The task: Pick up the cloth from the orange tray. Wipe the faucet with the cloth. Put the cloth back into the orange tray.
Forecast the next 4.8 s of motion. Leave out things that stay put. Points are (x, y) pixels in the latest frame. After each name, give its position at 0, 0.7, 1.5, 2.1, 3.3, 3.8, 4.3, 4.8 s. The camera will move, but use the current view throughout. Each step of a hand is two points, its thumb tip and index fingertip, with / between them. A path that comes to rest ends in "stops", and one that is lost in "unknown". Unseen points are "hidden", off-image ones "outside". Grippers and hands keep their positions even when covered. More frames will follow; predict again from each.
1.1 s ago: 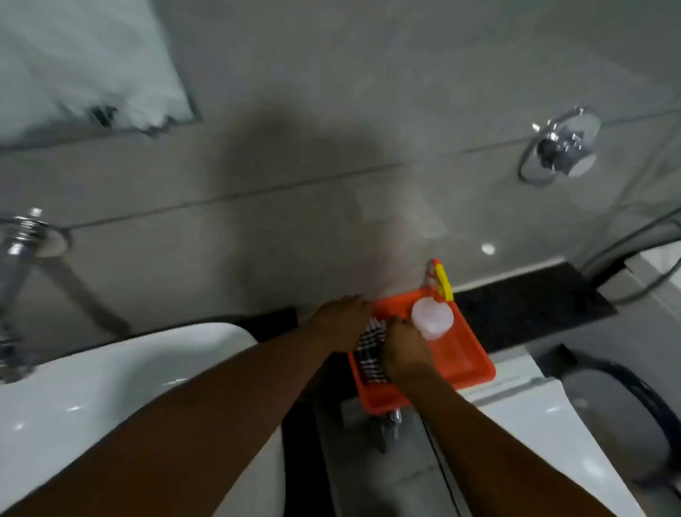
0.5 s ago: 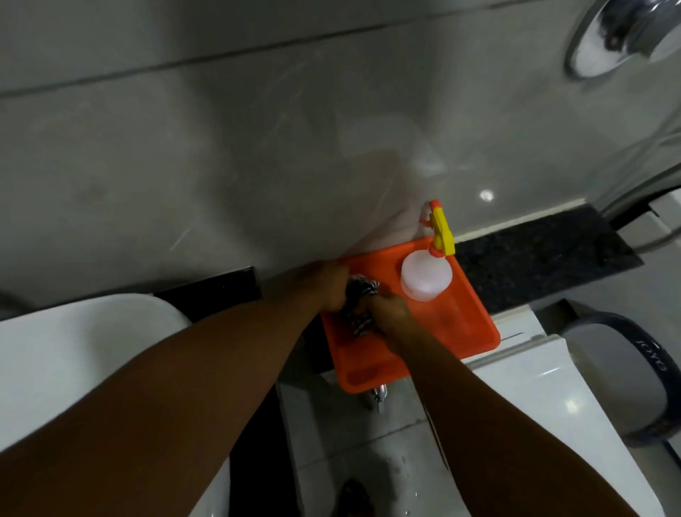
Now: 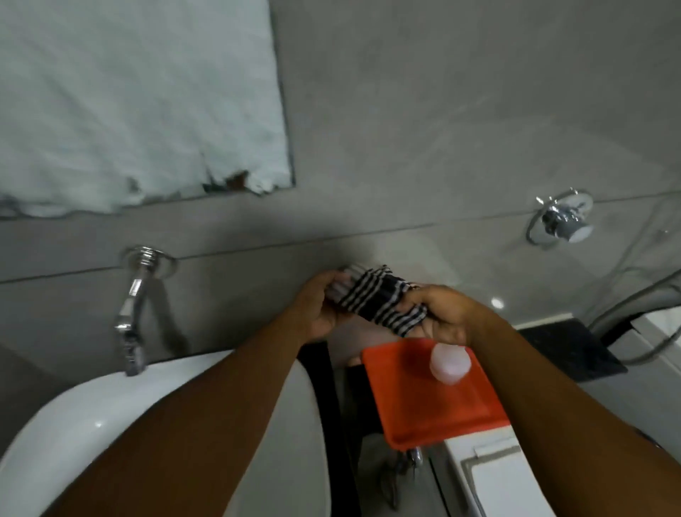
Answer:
black and white checked cloth: (377, 298) (130, 268) (151, 266) (133, 316) (139, 338) (143, 377) (245, 389) (401, 380)
left hand: (349, 281)/(356, 281) (73, 278)/(37, 270) (158, 262)/(161, 276) (137, 328)/(133, 321) (153, 349)/(152, 346) (124, 394)/(155, 359) (225, 397)/(221, 398) (403, 351)/(393, 345)
right hand: (399, 313)/(380, 299) (151, 264)/(169, 250) (207, 263)/(194, 216) (206, 264)/(193, 216) (204, 267)/(200, 216) (160, 369)/(153, 348) (271, 379)/(273, 375) (411, 407)/(411, 403)

